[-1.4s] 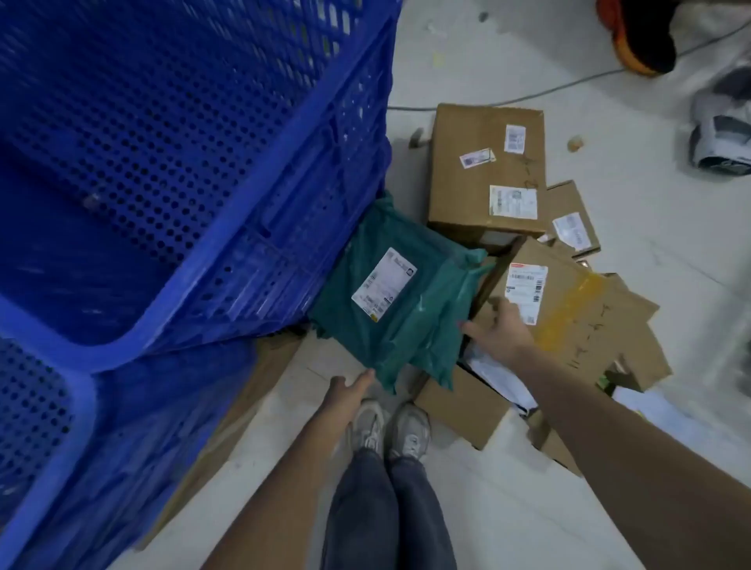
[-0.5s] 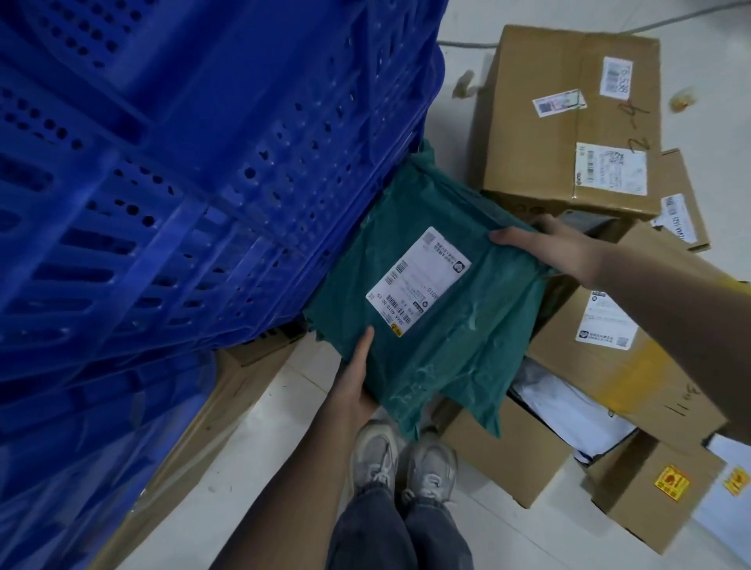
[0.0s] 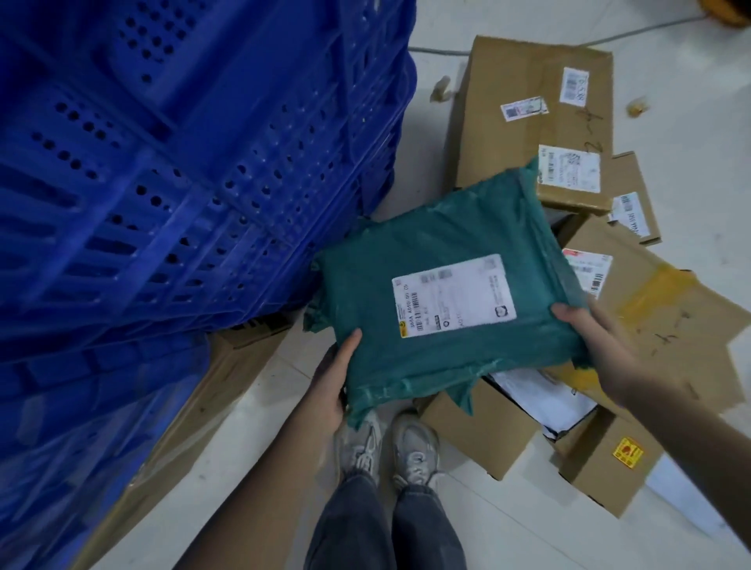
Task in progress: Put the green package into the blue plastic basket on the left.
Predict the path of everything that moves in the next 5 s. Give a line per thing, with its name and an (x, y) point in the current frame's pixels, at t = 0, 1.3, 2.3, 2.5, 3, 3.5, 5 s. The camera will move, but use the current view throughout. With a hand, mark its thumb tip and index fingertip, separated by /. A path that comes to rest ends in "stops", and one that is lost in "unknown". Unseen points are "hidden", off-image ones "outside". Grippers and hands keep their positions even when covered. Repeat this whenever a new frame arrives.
green plastic mailer package: (446, 294) hidden hidden hidden outside outside outside

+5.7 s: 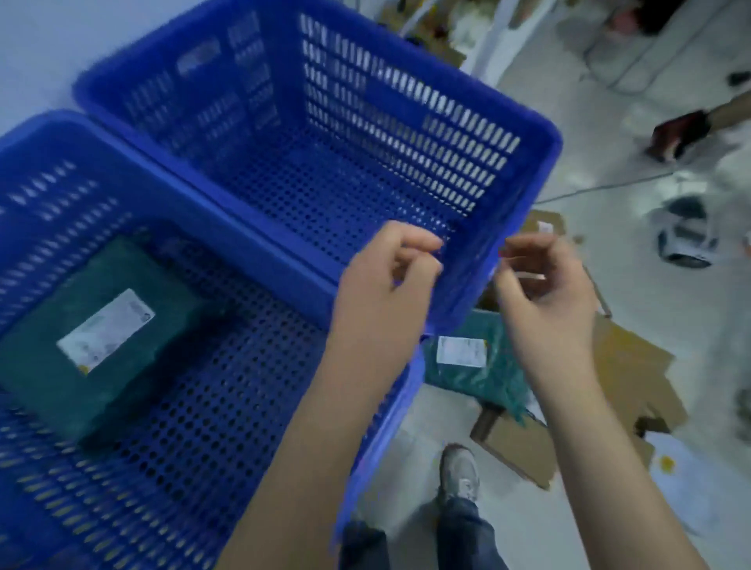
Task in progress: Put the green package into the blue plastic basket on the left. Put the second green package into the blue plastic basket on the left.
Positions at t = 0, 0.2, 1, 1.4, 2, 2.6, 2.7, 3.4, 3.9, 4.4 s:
green plastic mailer package: (472, 358) (472, 358) (472, 358) (495, 347) (496, 342) (595, 331) (623, 328) hidden hidden hidden
left hand: (429, 255)/(447, 251) (589, 337)/(599, 338) (479, 371)/(465, 369) (438, 371)/(419, 362) (430, 350)/(412, 354) (499, 334)/(494, 336) (515, 331)/(511, 332) outside unknown
right hand: (500, 264)/(505, 245) (557, 343)/(566, 332) (545, 376)/(548, 378) (504, 373)/(506, 370) (508, 373)/(508, 368) (614, 395)/(595, 383) (637, 392)/(615, 380) outside outside (61, 285)/(104, 294)

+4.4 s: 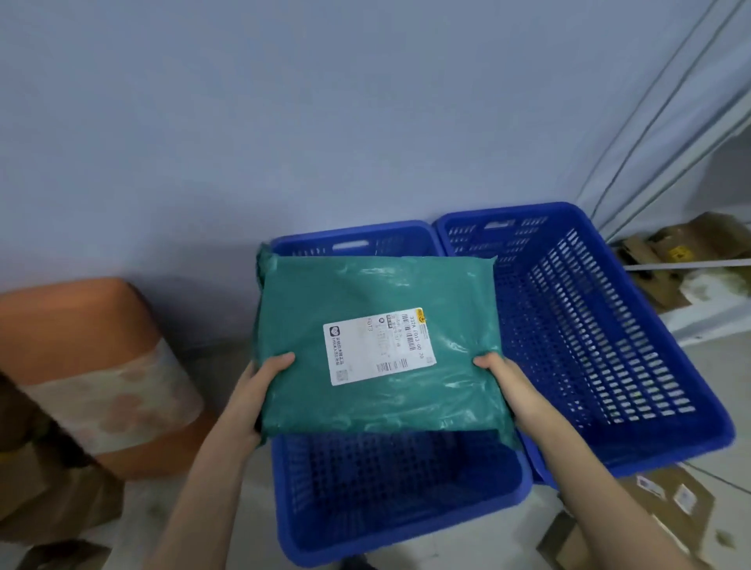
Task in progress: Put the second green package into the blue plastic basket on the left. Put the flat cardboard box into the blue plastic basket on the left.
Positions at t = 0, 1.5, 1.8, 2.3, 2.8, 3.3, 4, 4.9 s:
green plastic mailer package: (381, 344) (356, 328) (354, 318) (343, 312) (340, 304) stops
left hand: (296, 356)/(295, 347) (343, 368)/(352, 326) (323, 351)/(351, 315) (384, 332)/(380, 317) (565, 378)/(557, 359) outside outside outside
right hand: (473, 359)/(457, 355) (375, 352)/(365, 319) (390, 339)/(361, 308) (413, 338)/(414, 304) (648, 433)/(679, 407) outside outside outside

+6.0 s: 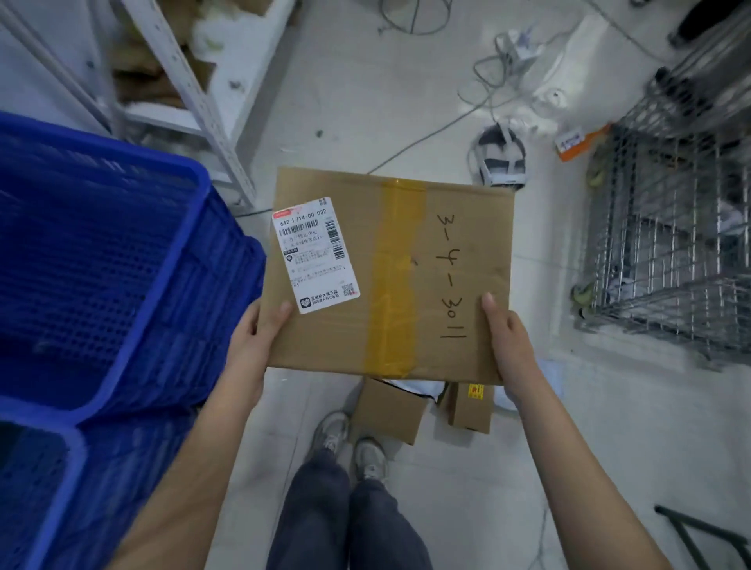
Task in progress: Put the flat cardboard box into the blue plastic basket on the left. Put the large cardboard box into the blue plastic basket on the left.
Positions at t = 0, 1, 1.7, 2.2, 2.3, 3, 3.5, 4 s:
flat cardboard box with yellow tape: (391, 276) outside outside (45, 504) (50, 503) outside outside hidden
left hand: (291, 303)/(288, 296) outside outside outside outside outside outside (302, 367)/(300, 348)
right hand: (484, 292)/(478, 308) outside outside (63, 469)/(72, 429) (70, 469)/(76, 428) (52, 469)/(55, 430) (46, 374)/(6, 364) (377, 380)/(392, 379)

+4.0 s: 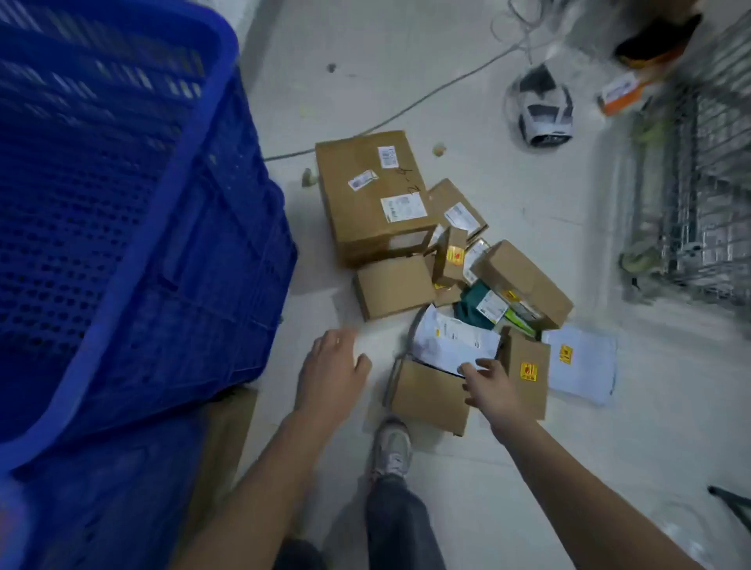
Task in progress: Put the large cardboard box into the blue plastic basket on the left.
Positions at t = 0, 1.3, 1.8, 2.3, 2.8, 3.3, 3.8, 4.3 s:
large cardboard box labelled T6-538: (373, 190) (374, 172) (369, 177) (380, 163) (386, 158) (388, 155) (421, 79) hidden
left hand: (363, 351)/(352, 324) (345, 205)/(334, 222) (336, 214)/(337, 225) (365, 217)/(365, 230) (345, 138)/(317, 122) (351, 142)/(326, 143) (360, 80)/(338, 87) outside
right hand: (459, 365)/(472, 362) (409, 204)/(413, 225) (393, 229)/(385, 228) (378, 212)/(385, 229) (397, 207)/(417, 223) (402, 203)/(420, 211) (460, 136)/(475, 152) outside

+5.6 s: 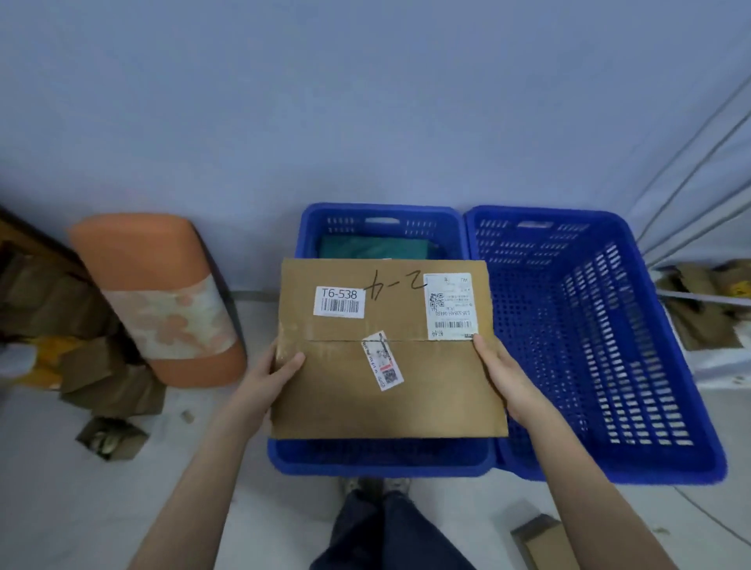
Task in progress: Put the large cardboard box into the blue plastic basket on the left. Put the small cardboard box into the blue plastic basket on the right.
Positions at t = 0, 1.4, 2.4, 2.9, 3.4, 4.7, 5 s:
large cardboard box labelled T6-538: (387, 349) (371, 364) (383, 341) (383, 341) (383, 341) hidden hidden
small plain cardboard box: (549, 547) (549, 547) (549, 547) (549, 547) (549, 547) outside outside
left hand: (305, 350)/(296, 334) (360, 386)/(347, 369) (523, 437)/(525, 429) outside outside outside outside
right hand: (473, 330)/(467, 327) (431, 371)/(430, 355) outside outside outside outside outside

